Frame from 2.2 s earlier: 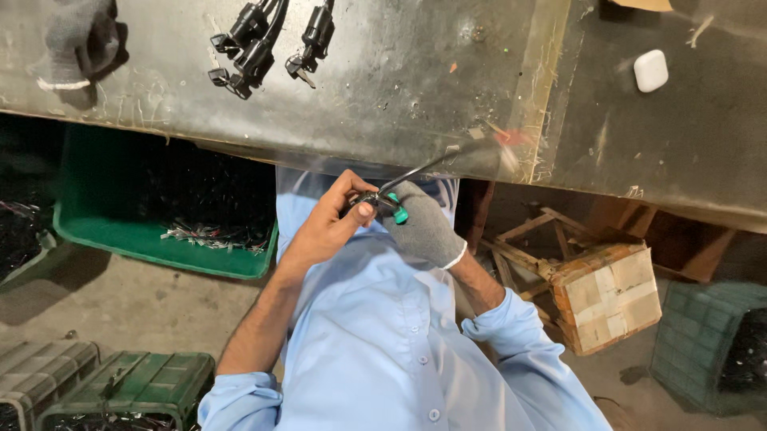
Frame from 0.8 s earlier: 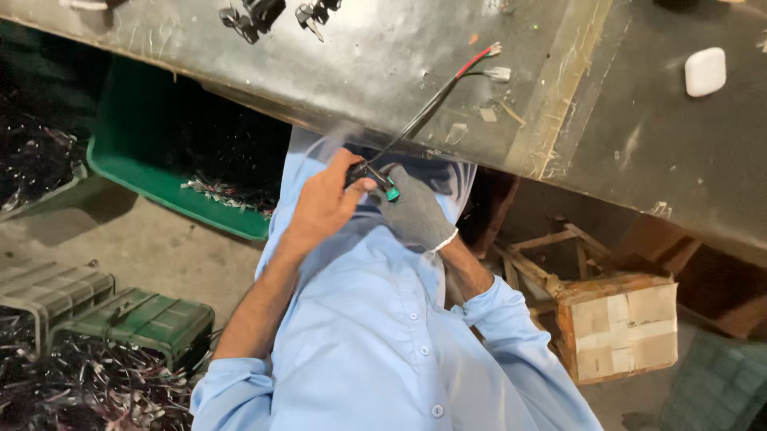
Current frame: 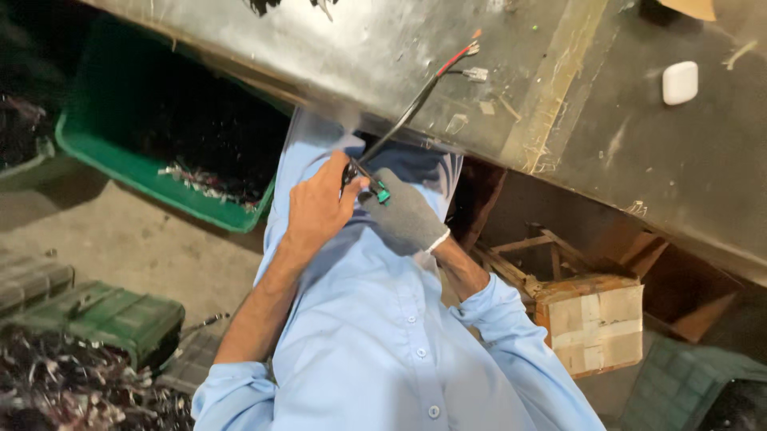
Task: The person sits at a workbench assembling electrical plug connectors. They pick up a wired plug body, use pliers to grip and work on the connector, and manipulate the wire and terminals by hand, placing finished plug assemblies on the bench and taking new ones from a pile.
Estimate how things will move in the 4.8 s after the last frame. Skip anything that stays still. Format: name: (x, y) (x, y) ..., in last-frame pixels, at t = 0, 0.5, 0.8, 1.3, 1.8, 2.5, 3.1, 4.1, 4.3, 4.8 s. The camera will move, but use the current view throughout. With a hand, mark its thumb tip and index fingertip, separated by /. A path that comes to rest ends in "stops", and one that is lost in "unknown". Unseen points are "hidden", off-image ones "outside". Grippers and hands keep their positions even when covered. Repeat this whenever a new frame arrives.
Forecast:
black wired plug connector: (352, 171) (312, 157) (309, 138) (315, 172) (326, 160) (333, 165) (346, 169) (347, 170) (349, 172) (351, 166)
green-handled pliers: (378, 188) (357, 175) (335, 165) (362, 185) (356, 184) (371, 185) (375, 188) stops
left hand: (365, 180)/(348, 169) (326, 170)/(321, 151) (322, 152)/(308, 137) (324, 188)/(329, 169) (341, 170)/(325, 149) (349, 176)/(336, 153) (352, 175)/(352, 166) (358, 179)/(353, 169) (354, 178)/(355, 174) (366, 178)/(353, 156)
right hand: (368, 200)/(375, 186) (338, 185)/(352, 168) (316, 167)/(334, 163) (355, 189)/(350, 168) (341, 193)/(353, 181) (355, 190)/(368, 173) (364, 193)/(368, 176) (367, 191)/(370, 167) (367, 197)/(370, 177) (363, 196)/(375, 182)

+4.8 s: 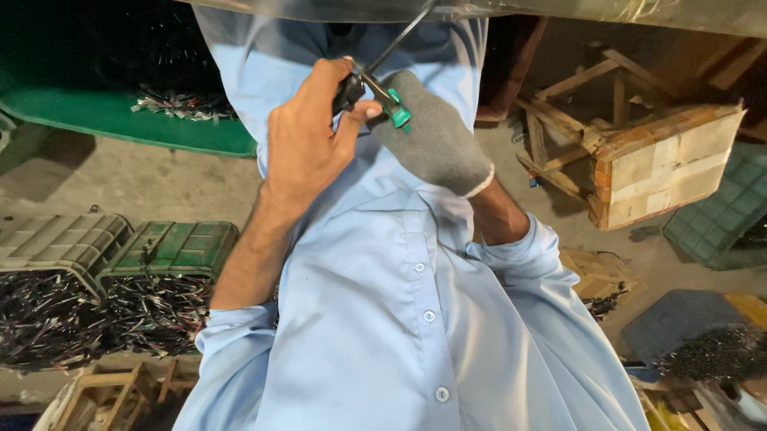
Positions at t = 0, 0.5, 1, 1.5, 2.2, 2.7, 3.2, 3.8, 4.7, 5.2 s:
black wired plug connector: (350, 91) (349, 110) (347, 69) (340, 82) (336, 82) (239, 98) (324, 75) (337, 113) (354, 65) (346, 48)
green-handled pliers: (392, 107) (401, 109) (386, 92) (393, 93) (383, 97) (365, 73) (380, 91) (389, 106) (392, 86) (381, 68)
left hand: (376, 104)/(347, 73) (371, 131)/(363, 98) (371, 87)/(345, 57) (370, 94)/(347, 63) (358, 94)/(340, 76) (281, 97)/(259, 74) (354, 87)/(321, 56) (350, 126)/(352, 126) (358, 73)/(365, 82) (368, 63)/(340, 40)
right hand: (377, 120)/(388, 92) (385, 117)/(384, 96) (369, 104)/(378, 84) (373, 107)/(384, 79) (363, 115)/(372, 81) (346, 104)/(355, 53) (366, 115)/(378, 72) (370, 117)/(368, 93) (367, 99)/(369, 72) (365, 86)/(382, 66)

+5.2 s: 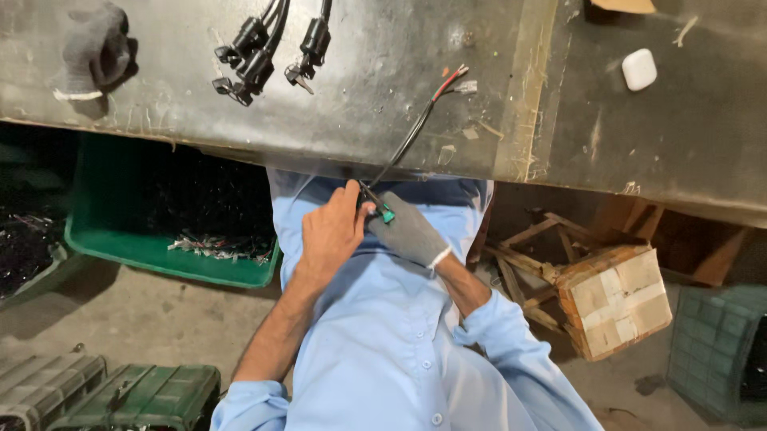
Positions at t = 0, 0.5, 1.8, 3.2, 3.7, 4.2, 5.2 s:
black wired plug connector: (362, 196) (363, 210) (365, 197) (362, 206) (370, 204) (377, 209) (369, 211)
green-handled pliers: (382, 210) (393, 215) (392, 210) (389, 213) (395, 212) (394, 224) (398, 227)
left hand: (375, 205)/(359, 192) (375, 215)/(372, 202) (376, 207)/(366, 192) (362, 206)/(364, 205) (375, 207)/(375, 199) (386, 218)/(372, 207) (372, 208)/(373, 212)
right hand: (371, 219)/(382, 209) (378, 223)/(381, 207) (380, 218)/(390, 207) (375, 221)/(379, 207) (384, 220)/(385, 205) (382, 231)/(389, 221) (385, 231)/(389, 218)

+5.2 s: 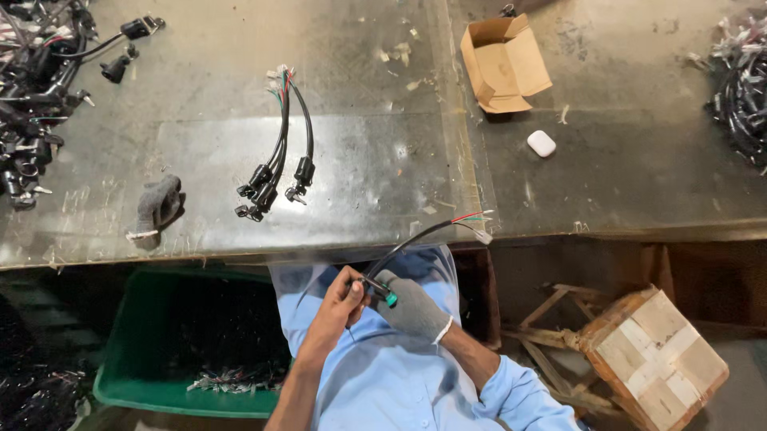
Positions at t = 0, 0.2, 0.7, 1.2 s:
black wired plug connector: (358, 285) (355, 272) (354, 255) (288, 287)
green-handled pliers: (386, 295) (385, 279) (385, 269) (376, 251)
left hand: (359, 280)/(363, 286) (364, 272)/(359, 264) (370, 260)/(352, 242) (303, 278)/(286, 275)
right hand: (375, 300)/(377, 288) (373, 286)/(376, 271) (373, 280)/(381, 262) (370, 260)/(369, 244)

